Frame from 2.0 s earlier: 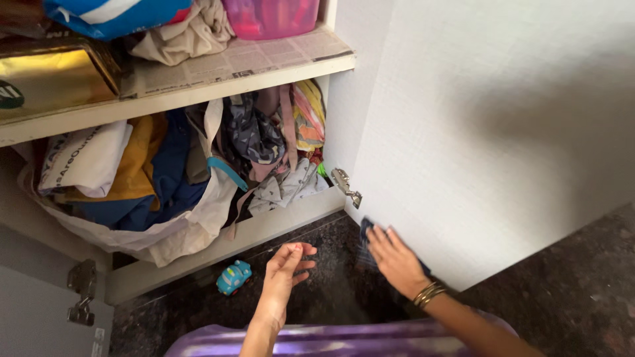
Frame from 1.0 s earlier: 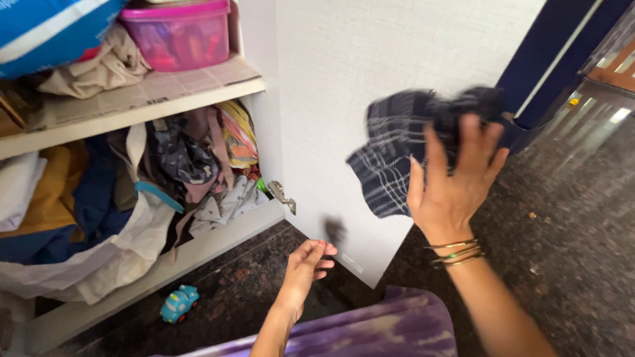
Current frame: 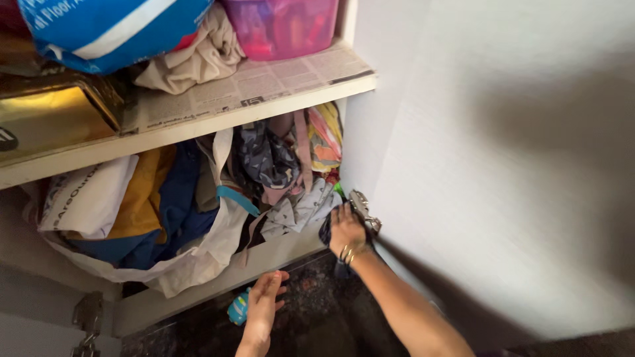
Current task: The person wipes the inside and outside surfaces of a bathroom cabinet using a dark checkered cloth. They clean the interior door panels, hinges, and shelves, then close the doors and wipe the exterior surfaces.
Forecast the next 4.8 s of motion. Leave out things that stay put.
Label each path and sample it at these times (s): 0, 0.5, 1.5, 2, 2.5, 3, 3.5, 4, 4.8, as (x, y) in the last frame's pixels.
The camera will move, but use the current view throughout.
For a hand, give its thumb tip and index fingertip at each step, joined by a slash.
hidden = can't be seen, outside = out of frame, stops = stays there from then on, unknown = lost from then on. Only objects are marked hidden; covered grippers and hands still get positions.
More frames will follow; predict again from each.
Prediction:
dark checkered cloth: (337, 238) (349, 301) (254, 251) (112, 302) (249, 290) (378, 344) outside outside (307, 324)
white cabinet door with copper handle: (516, 169) (516, 169) (516, 169) (516, 169) (516, 169) (516, 169) (516, 169) (417, 117) (335, 57)
white tote bag stuffed with folded bags: (149, 213) (149, 213) (147, 220) (149, 219) (146, 225) stops
left hand: (277, 272)/(287, 277) (209, 289)/(197, 284) (168, 264)/(168, 237) (162, 263)/(166, 237) (171, 286)/(164, 264) (250, 315)/(220, 282) outside/(480, 338) outside/(406, 336) (216, 297)/(225, 231)
right hand: (338, 228)/(337, 207) (352, 272)/(350, 259) (253, 281)/(242, 255) (119, 327)/(103, 313) (259, 299)/(238, 301) (384, 324)/(369, 303) outside outside (320, 301)/(300, 261)

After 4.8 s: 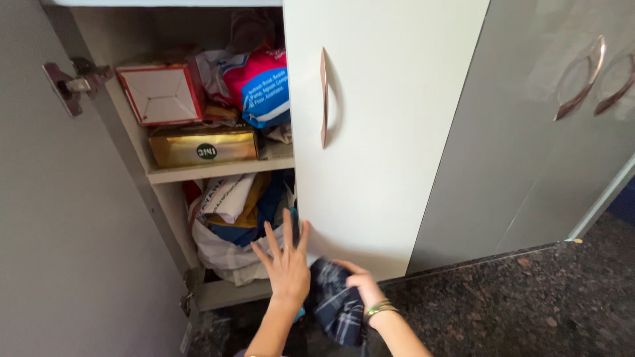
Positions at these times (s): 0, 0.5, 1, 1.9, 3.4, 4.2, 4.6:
dark checkered cloth: (335, 300) (353, 314) (304, 341) (356, 291) (285, 286) (234, 89) (249, 154)
white cabinet door with copper handle: (69, 208) (69, 208) outside (176, 155) (157, 128) stops
left hand: (291, 257)/(304, 220) (302, 272)/(292, 237) outside (266, 253)/(263, 199) (220, 252)/(222, 263) (177, 97)/(169, 64) (44, 53)/outside
right hand: (347, 285)/(337, 260) (357, 266)/(330, 273) (310, 292)/(286, 300) (358, 248)/(345, 253) (352, 225)/(336, 227) (252, 20)/outside (264, 130)/(243, 106)

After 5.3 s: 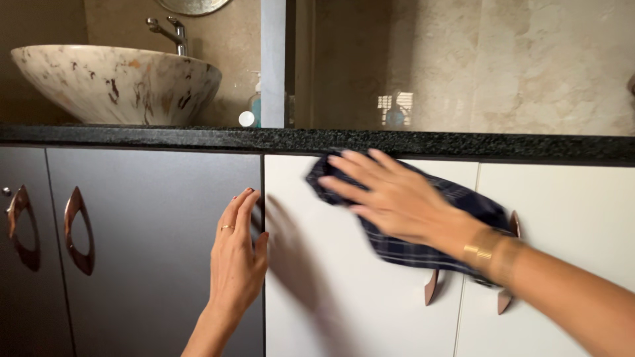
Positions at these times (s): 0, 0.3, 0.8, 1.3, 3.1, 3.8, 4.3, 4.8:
dark checkered cloth: (417, 218) (336, 246) (352, 294) (360, 354) (471, 315) outside outside outside
left hand: (263, 237)/(253, 195) (250, 253)/(235, 209) (257, 304)/(253, 270) (268, 319)/(263, 284) (388, 343)/(379, 311) outside/(360, 347) outside/(284, 352) outside
right hand: (353, 214)/(327, 178) (295, 230)/(270, 202) (307, 277)/(283, 263) outside/(289, 345) (492, 260)/(481, 234) outside/(423, 353) outside outside/(350, 336)

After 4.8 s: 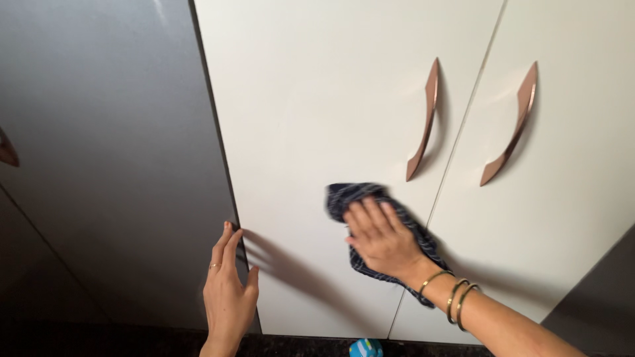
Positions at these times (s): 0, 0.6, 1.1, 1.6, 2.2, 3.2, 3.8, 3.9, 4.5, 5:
dark checkered cloth: (377, 230) (307, 305) (282, 207) (301, 277) (391, 273) outside outside outside outside outside
left hand: (251, 271)/(238, 234) (216, 317)/(219, 297) (213, 320)/(216, 305) (213, 328)/(219, 315) (277, 304)/(284, 289) (346, 341)/(341, 322) (387, 356)/(384, 352) outside outside/(394, 323) outside
right hand: (348, 237)/(351, 208) (277, 324)/(256, 307) (282, 199)/(263, 185) (293, 275)/(273, 263) (368, 262)/(397, 236) (424, 350)/(415, 328) outside/(403, 348) outside/(410, 337) outside/(410, 336) outside/(417, 336)

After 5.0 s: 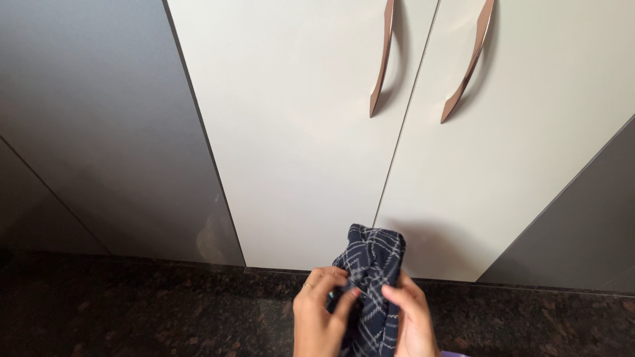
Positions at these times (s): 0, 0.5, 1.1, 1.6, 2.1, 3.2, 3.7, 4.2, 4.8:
dark checkered cloth: (371, 286) (381, 295) (373, 259) (352, 242) (349, 157) (315, 265) (236, 169) (271, 277) (364, 234)
left hand: (357, 289)/(343, 284) (357, 281)/(344, 266) (342, 267)/(346, 234) (273, 248)/(270, 234) (256, 242)/(252, 230) (195, 252)/(192, 242) (204, 264)/(204, 256) (173, 300)/(175, 297) (262, 281)/(262, 278)
right hand: (389, 285)/(377, 265) (397, 275)/(385, 264) (379, 232)/(409, 207) (356, 253)/(334, 252) (322, 169)/(333, 144) (311, 277)/(286, 278) (216, 180)/(197, 161) (268, 299)/(254, 294) (372, 241)/(349, 231)

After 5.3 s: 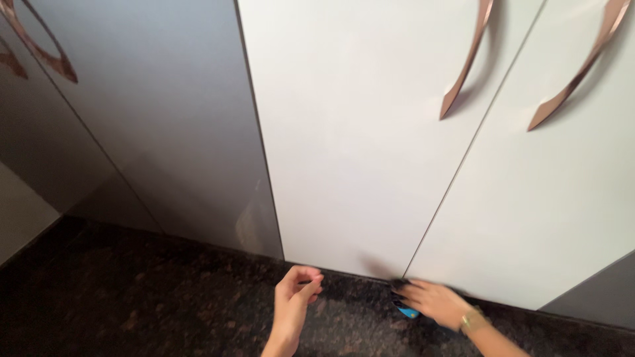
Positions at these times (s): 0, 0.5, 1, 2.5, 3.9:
dark checkered cloth: (401, 292) (588, 192) (580, 174) outside outside
left hand: (317, 279)/(317, 278) (407, 216)/(406, 202) (599, 102)/(611, 67) (570, 185)/(588, 152) outside
right hand: (425, 305)/(406, 299) (576, 220)/(623, 181) (525, 180)/(590, 122) outside unknown

